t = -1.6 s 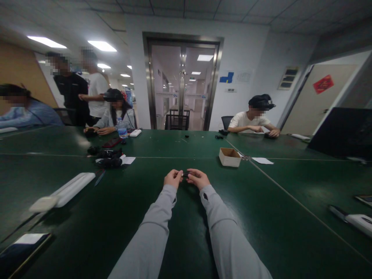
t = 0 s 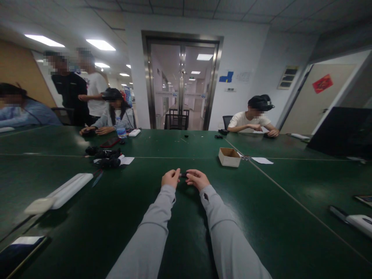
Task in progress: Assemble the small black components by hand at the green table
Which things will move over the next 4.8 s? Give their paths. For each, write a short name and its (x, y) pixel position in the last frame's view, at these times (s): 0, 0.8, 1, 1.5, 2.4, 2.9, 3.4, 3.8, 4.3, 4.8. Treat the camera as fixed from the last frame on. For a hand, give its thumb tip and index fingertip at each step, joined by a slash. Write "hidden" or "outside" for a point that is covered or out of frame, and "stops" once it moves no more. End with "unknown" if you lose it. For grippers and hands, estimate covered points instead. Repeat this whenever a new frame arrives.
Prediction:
left hand: (179, 169)/(179, 178) (184, 174)/(183, 173) (185, 175)/(183, 175) (184, 174)/(182, 178) (185, 176)/(183, 173) (182, 173)/(182, 171) stops

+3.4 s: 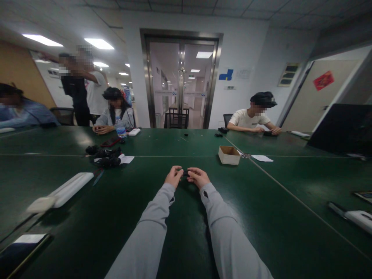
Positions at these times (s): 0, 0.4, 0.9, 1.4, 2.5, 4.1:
right hand: (187, 172)/(188, 169) (187, 173)/(189, 169) (187, 173)/(188, 170) (187, 173)/(188, 170) (188, 173)/(189, 170) (183, 181)/(185, 174)

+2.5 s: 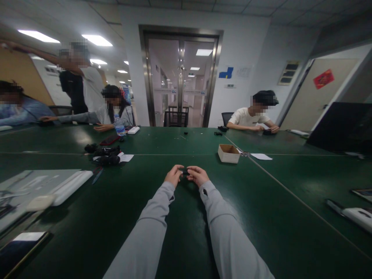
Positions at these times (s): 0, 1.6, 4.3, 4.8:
small black component with a silver part: (185, 171) (182, 174) (175, 173) (179, 170)
right hand: (188, 171)/(188, 168) (182, 179)/(185, 172) unknown

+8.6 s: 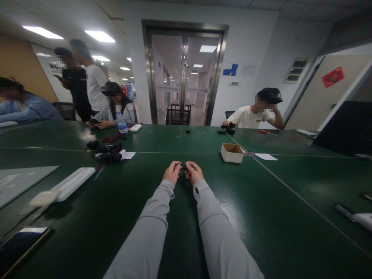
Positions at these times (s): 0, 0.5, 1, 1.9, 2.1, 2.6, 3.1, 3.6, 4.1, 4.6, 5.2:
left hand: (179, 165)/(181, 165) (182, 165)/(181, 166) (180, 163)/(179, 175) (183, 170)/(180, 166) stops

